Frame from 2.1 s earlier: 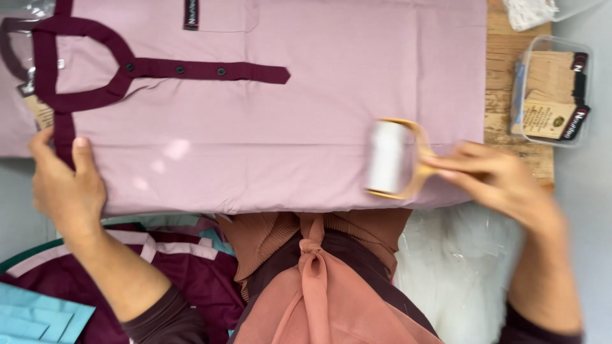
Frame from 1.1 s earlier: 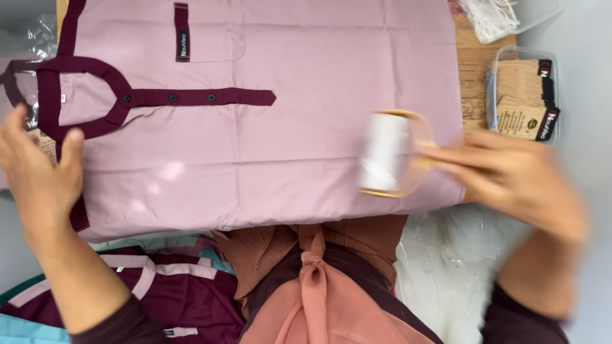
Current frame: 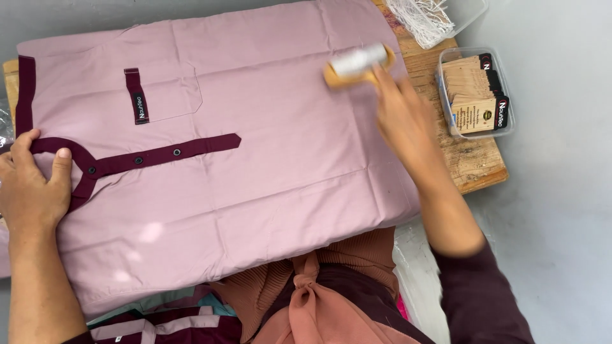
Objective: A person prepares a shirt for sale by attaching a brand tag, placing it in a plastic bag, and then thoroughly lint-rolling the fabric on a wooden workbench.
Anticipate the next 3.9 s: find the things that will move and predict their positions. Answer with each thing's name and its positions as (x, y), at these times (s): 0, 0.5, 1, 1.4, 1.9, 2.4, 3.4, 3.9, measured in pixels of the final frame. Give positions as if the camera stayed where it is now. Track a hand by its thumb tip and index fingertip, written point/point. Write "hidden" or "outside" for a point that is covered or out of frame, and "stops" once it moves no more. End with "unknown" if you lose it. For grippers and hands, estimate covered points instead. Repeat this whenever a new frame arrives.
pink shirt with maroon trim: (220, 143) (219, 145) (217, 146) (224, 148) (238, 121) (269, 115) (267, 111) (269, 110)
yellow-handled lint roller: (363, 72) (415, 156) (463, 192) (401, 130) (413, 47) (141, 259) (152, 254) (123, 175)
right hand: (383, 91)/(376, 67) (439, 187)/(430, 160) (451, 215)/(468, 216) (413, 149)/(430, 151) (434, 71)/(449, 78) (182, 248)/(145, 250) (196, 246)/(156, 250) (155, 174)/(142, 167)

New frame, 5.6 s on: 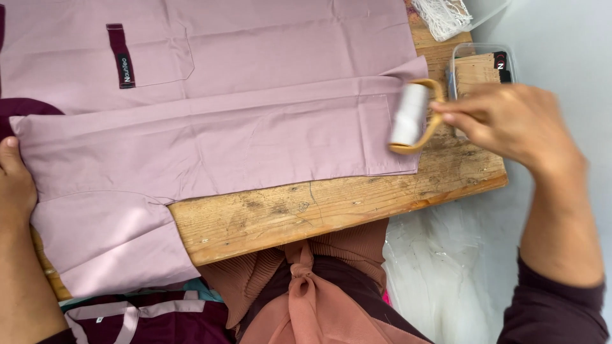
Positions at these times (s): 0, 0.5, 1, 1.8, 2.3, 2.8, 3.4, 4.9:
pink shirt with maroon trim: hidden hidden hidden (220, 103) (206, 101) (215, 103) (222, 111) hidden
yellow-handled lint roller: (423, 115) (370, 100) (332, 154) (288, 137) (250, 122) (493, 82) (495, 99) (495, 99)
right hand: (440, 121)/(428, 108) (400, 124)/(389, 102) (367, 170)/(349, 152) (318, 142)/(298, 132) (275, 119)/(258, 117) (509, 117)/(522, 84) (439, 146)/(447, 118) unknown

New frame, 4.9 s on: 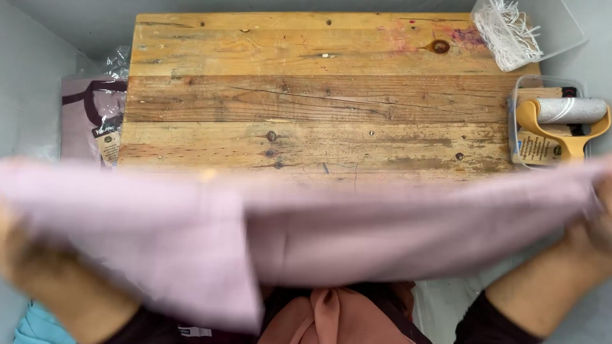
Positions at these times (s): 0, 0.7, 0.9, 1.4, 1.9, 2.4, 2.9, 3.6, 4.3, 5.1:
pink shirt with maroon trim: hidden (327, 153) (322, 152) (319, 153) (317, 159) (311, 161) (284, 168) (275, 160) (263, 157) (270, 149)
yellow-handled lint roller: (568, 129) (568, 129) (568, 129) (568, 129) (568, 129) (553, 137) (241, 91) (209, 67) (167, 59) (204, 25)

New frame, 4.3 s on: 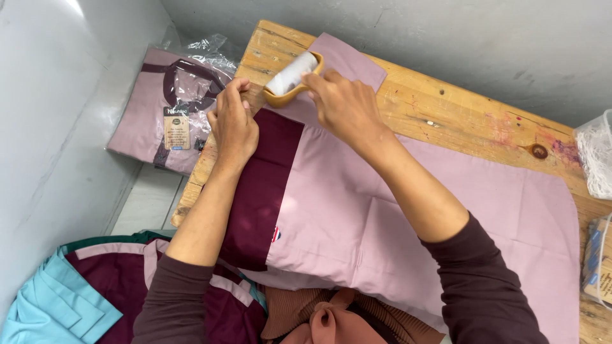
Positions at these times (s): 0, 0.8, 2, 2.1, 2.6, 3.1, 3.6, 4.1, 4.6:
pink shirt with maroon trim: (378, 218) (378, 206) (403, 235) (403, 235) (411, 209) (429, 221) (408, 219) stops
yellow-handled lint roller: (298, 81) (338, 58) (395, 221) (357, 216) (397, 222) (336, 188) (528, 223) (440, 165) (491, 169)
left hand: (244, 107)/(248, 87) (269, 108)/(261, 109) (176, 83)/(216, 80) (171, 85)/(213, 80) (270, 116)/(252, 116) (263, 107)/(244, 110) (261, 104)/(244, 118) (252, 107)/(237, 117) (248, 107)/(235, 117)
right hand: (314, 97)/(308, 89) (353, 73)/(346, 58) (425, 243)/(404, 219) (385, 231)/(368, 213) (427, 246)/(409, 224) (364, 201)/(349, 190) (553, 246)/(543, 225) (468, 175)/(458, 163) (522, 181)/(513, 170)

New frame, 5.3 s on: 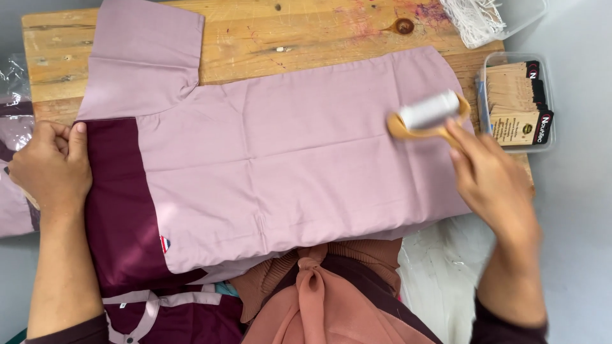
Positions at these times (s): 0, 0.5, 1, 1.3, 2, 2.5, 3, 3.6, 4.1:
pink shirt with maroon trim: (277, 167) (272, 167) (281, 166) (278, 166) (276, 171) (273, 176) (255, 186) (278, 177) (273, 169)
yellow-handled lint roller: (433, 121) (454, 178) (437, 58) (466, 176) (452, 158) (143, 216) (272, 194) (266, 203) (400, 156)
left hand: (78, 123)/(68, 143) (78, 124)/(70, 143) (78, 123)/(69, 141) (73, 124)/(67, 145) (73, 155)/(63, 152) (67, 238)/(61, 252) (52, 237)/(48, 247) (78, 179)/(43, 177) (74, 169)/(61, 190)
right hand: (456, 153)/(449, 121) (480, 203)/(471, 171) (449, 92)/(449, 64) (492, 206)/(479, 174) (480, 188)/(466, 159) (178, 212)/(160, 213) (311, 199)/(288, 195) (302, 194)/(282, 194) (438, 160)/(415, 150)

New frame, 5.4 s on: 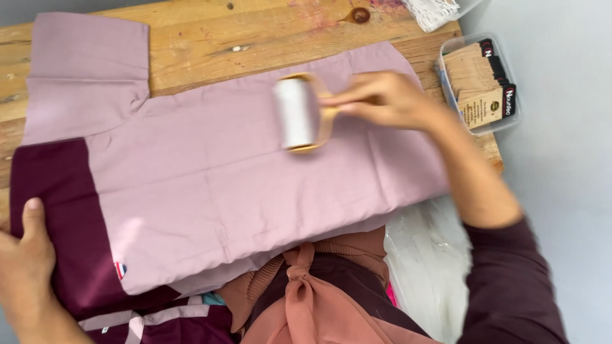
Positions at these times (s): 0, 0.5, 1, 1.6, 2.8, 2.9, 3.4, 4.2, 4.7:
pink shirt with maroon trim: (234, 177) (231, 176) (228, 175) (256, 165) (229, 173) (229, 176) (221, 142) (225, 127) (222, 133)
yellow-handled lint roller: (311, 111) (415, 162) (429, 154) (82, 249) (488, 82) (489, 91) (489, 91) (489, 91) (465, 83)
right hand: (342, 114)/(324, 103) (443, 187)/(438, 162) (459, 178)/(450, 157) (126, 253)/(98, 253) (474, 115)/(472, 95) (422, 111)/(429, 83) outside (392, 143)/(404, 111) (483, 115)/(479, 140)

